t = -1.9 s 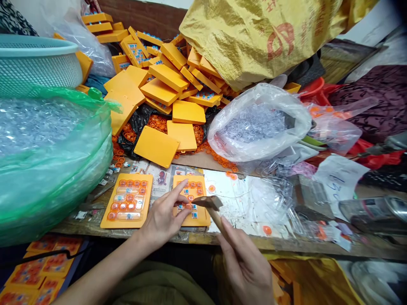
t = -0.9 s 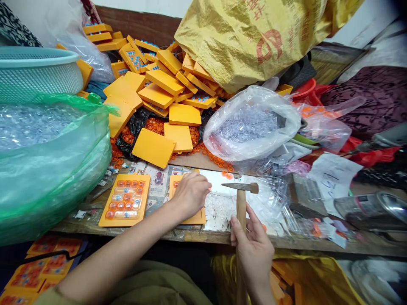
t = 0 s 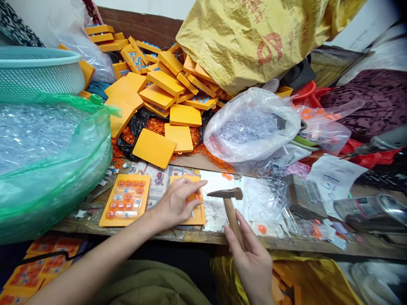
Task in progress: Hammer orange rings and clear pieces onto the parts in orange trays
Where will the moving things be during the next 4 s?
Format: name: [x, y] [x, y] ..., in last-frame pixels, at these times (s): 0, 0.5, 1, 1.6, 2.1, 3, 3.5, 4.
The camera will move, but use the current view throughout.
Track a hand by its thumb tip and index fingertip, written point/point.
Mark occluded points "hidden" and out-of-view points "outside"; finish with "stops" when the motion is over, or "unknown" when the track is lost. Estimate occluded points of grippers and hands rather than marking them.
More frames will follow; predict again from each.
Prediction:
wooden-handled hammer: [235, 227] [221, 231] [248, 224] [248, 225] [216, 231] [243, 223] [245, 224] [219, 230]
small orange ring: [196, 197] [185, 203] hidden hidden hidden hidden hidden hidden
small orange ring: [230, 177] [230, 177] [230, 177] [204, 190] [177, 203] hidden hidden hidden
small orange ring: [225, 175] [225, 175] [225, 175] [225, 175] [225, 175] [225, 175] [208, 186] [182, 201]
left hand: [199, 196]/[208, 179] [188, 205]/[193, 180] [210, 192]/[215, 186] [215, 185]/[220, 187] [175, 204]/[179, 201] [203, 191]/[205, 189] [216, 182]/[219, 181] [182, 202]/[190, 188]
right hand: [227, 227]/[233, 211] [222, 240]/[220, 219] [239, 218]/[254, 205] [240, 213]/[258, 203] [213, 234]/[215, 216] [234, 214]/[253, 202] [238, 209]/[255, 200] [216, 234]/[220, 216]

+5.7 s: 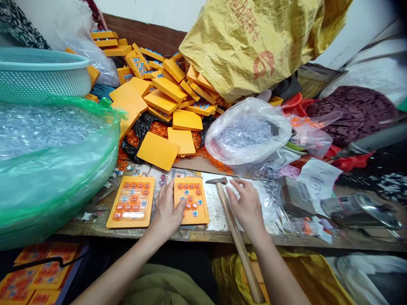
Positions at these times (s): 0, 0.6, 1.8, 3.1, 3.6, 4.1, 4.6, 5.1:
orange tray with rings: [191, 201] [190, 198] [190, 200] [202, 217] [202, 212] [198, 206] [197, 205] [201, 210]
long clear plastic piece: hidden hidden hidden hidden [220, 218] [207, 225] [205, 227] [209, 229]
right hand: [228, 188]/[225, 182] [201, 187]/[202, 182] [231, 180]/[225, 172] [264, 216]/[262, 212] [238, 220]/[229, 216] [218, 227]/[214, 223] [218, 226]/[217, 226] [244, 223]/[245, 218]

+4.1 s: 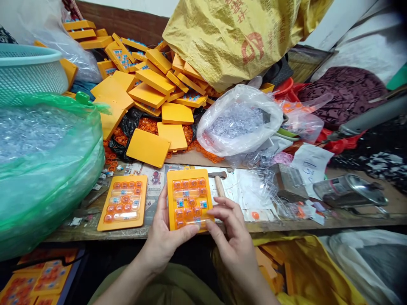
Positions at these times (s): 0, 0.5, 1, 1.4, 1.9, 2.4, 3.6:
orange tray with rings: [190, 201] [190, 201] [195, 205] [194, 210] stops
long clear plastic piece: [200, 219] [197, 222] [203, 223] [203, 229] [202, 228] [202, 227] hidden
left hand: [198, 224]/[171, 183] [197, 221]/[167, 183] [200, 217]/[176, 189] [201, 223]/[183, 194] [198, 225]/[180, 195] [196, 224]/[181, 193] [197, 227]/[174, 193]
right hand: [211, 221]/[207, 217] [210, 220]/[211, 220] [238, 214]/[239, 209] [245, 194]/[240, 189] [205, 136]/[200, 134] [229, 127]/[225, 123] [204, 219]/[199, 215]

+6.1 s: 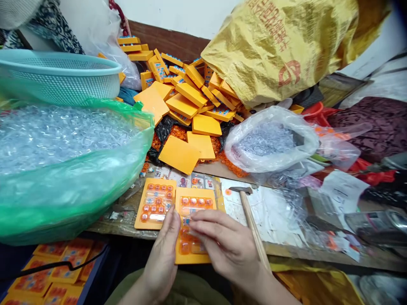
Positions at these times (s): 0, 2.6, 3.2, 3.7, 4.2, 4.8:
wooden-handled hammer: [253, 229] [253, 229] [253, 229] [253, 229] [253, 229] [252, 219]
orange tray with rings: [196, 224] hidden outside hidden hidden hidden
orange tray with blue switches: [179, 155] [179, 155] [179, 155] [179, 155] [200, 223] [208, 207]
right hand: [198, 225]/[187, 225] [148, 227]/[151, 215] [150, 227]/[151, 217] [186, 160]/[199, 153] [216, 249]/[204, 248] [250, 227]/[252, 215]

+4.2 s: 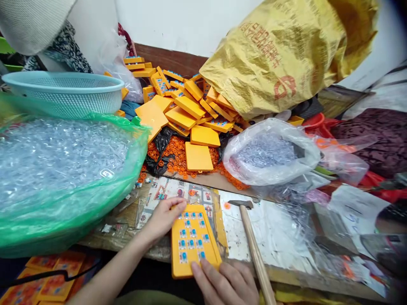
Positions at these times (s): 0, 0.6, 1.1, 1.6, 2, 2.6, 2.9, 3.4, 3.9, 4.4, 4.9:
wooden-handled hammer: [253, 246] [252, 237] [259, 241] [240, 242] [223, 230] [236, 233] [238, 237] [234, 243] [239, 241] [232, 237] [227, 236]
orange tray with blue switches: [194, 240] [204, 223] stops
left hand: [186, 203]/[188, 202] [182, 171]/[185, 172] [182, 180]/[183, 177] [180, 200]/[185, 197] [195, 203]/[197, 182] [194, 191]/[195, 185] [188, 188]/[192, 189] [178, 195]/[184, 199] [202, 205]/[205, 185] [200, 206]/[200, 182] [201, 206]/[200, 181]
right hand: [209, 272]/[196, 270] [249, 247]/[252, 232] [253, 239]/[256, 229] [238, 246]/[238, 229] [228, 240]/[224, 217] [230, 238]/[232, 219] [231, 240]/[235, 223] [229, 246]/[231, 230] [234, 248]/[236, 225] [232, 245]/[229, 221] [231, 246]/[224, 222]

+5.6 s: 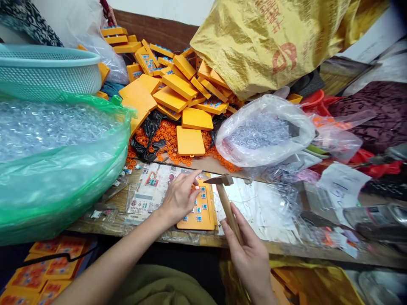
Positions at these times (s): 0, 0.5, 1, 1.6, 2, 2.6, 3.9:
wooden-handled hammer: [231, 220] [225, 215] [232, 217] [239, 219] [231, 221] [240, 223] [240, 229]
left hand: [194, 190]/[198, 174] [196, 191]/[197, 171] [176, 169]/[180, 171] [204, 190]/[209, 173] [202, 190]/[205, 172] [163, 161]/[167, 159] [205, 195]/[209, 174]

